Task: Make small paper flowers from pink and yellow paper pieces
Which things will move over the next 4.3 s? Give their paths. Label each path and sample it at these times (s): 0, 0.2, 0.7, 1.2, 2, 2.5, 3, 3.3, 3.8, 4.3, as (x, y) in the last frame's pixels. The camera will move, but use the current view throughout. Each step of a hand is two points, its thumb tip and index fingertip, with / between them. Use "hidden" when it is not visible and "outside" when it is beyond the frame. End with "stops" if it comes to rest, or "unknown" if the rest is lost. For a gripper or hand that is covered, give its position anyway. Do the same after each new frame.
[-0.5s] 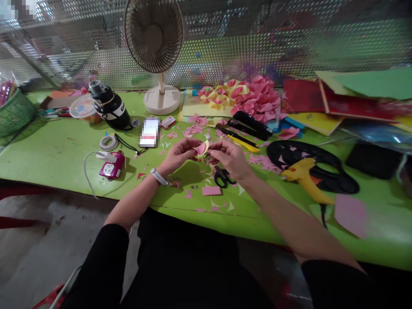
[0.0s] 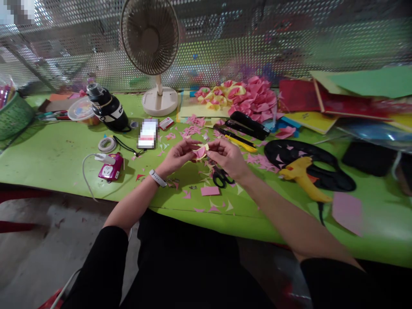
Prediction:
left hand: (197, 155)/(200, 145) (197, 155)/(200, 145) (198, 156)/(201, 145) (197, 156)/(201, 143) (196, 153)/(198, 140) (196, 153)/(197, 139) (198, 154)/(199, 139) (199, 155)/(198, 136) (197, 152)/(194, 138) (199, 153)/(198, 149)
right hand: (204, 153)/(206, 149) (204, 154)/(206, 149) (206, 154)/(207, 150) (205, 153)/(204, 146) (203, 154)/(201, 151) (203, 156)/(201, 148) (206, 155)/(204, 149) (206, 155)/(202, 150) (202, 160)/(197, 147) (204, 155)/(201, 152)

